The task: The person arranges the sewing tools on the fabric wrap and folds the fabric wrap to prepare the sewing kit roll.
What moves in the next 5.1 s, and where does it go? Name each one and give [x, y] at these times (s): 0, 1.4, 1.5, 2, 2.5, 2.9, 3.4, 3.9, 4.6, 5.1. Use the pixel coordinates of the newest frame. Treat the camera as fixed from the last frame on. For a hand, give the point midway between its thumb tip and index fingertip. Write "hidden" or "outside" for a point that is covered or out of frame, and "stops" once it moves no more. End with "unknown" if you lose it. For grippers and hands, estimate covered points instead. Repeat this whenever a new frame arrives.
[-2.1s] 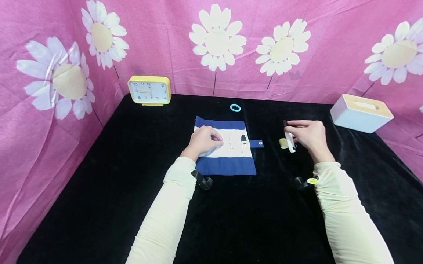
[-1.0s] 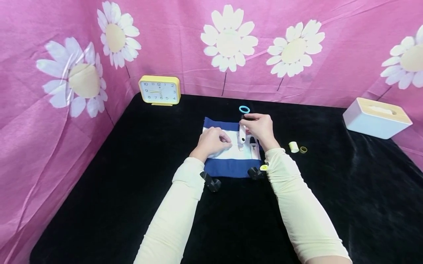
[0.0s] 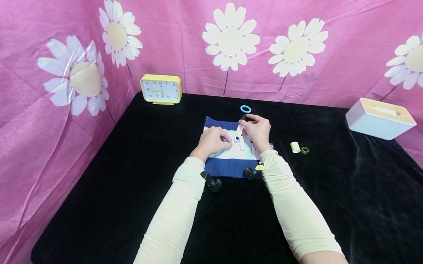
white thread snips with black tip: [240, 130] [239, 131] [238, 132] [238, 133] [238, 134] [237, 136] [237, 137] [237, 139] [237, 143] [237, 144]
right hand: [247, 117] [244, 121] [243, 122] [243, 122] [241, 124] [241, 126] [242, 126] [242, 128] [241, 130] [242, 131]

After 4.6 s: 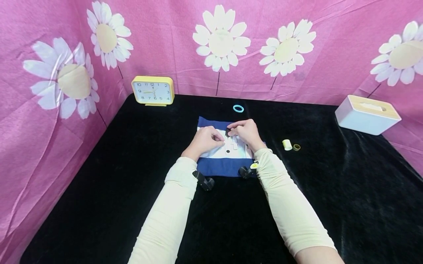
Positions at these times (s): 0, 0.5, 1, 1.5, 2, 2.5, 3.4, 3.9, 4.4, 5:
left hand: [228, 142] [228, 142] [228, 142] [228, 142] [228, 143] [228, 143] [220, 140] [217, 139] [219, 143] [219, 145]
right hand: [233, 130] [233, 131] [233, 132] [234, 133] [234, 134] [235, 134] [261, 114] [302, 124] [308, 138] [303, 144]

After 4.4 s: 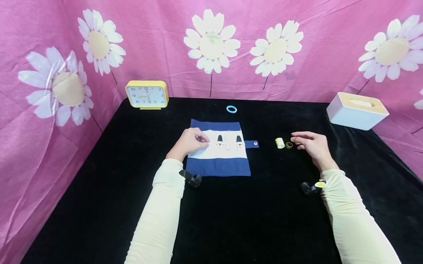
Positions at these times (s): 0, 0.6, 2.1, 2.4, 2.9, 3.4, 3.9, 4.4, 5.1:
gold thimble ring: [289, 145] [290, 144] [276, 130] [246, 128] [218, 132] [213, 135] [212, 137] stops
right hand: [299, 136] [295, 142] [280, 129] [251, 126] [220, 132] [215, 135] stops

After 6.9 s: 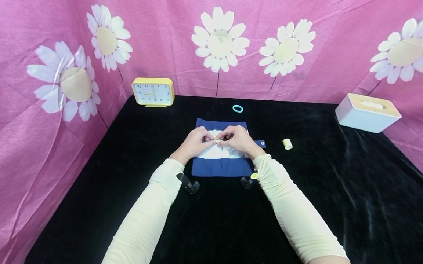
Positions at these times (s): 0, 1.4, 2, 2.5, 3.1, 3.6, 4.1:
left hand: [218, 142] [207, 142] stops
right hand: [222, 142] [222, 142] [222, 143] [222, 142] [234, 119] [274, 118] [295, 130]

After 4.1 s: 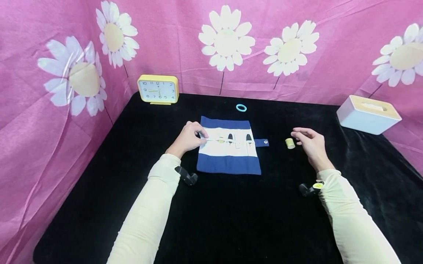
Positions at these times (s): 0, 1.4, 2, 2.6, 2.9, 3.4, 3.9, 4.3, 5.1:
pale yellow thread spool: [290, 143] [288, 142] [286, 139] [266, 134] [253, 131] [228, 129] [213, 126] [212, 128] [210, 132]
right hand: [298, 130] [293, 142] [291, 139] [271, 134] [257, 132] [232, 130] [217, 126] [216, 128] [216, 130]

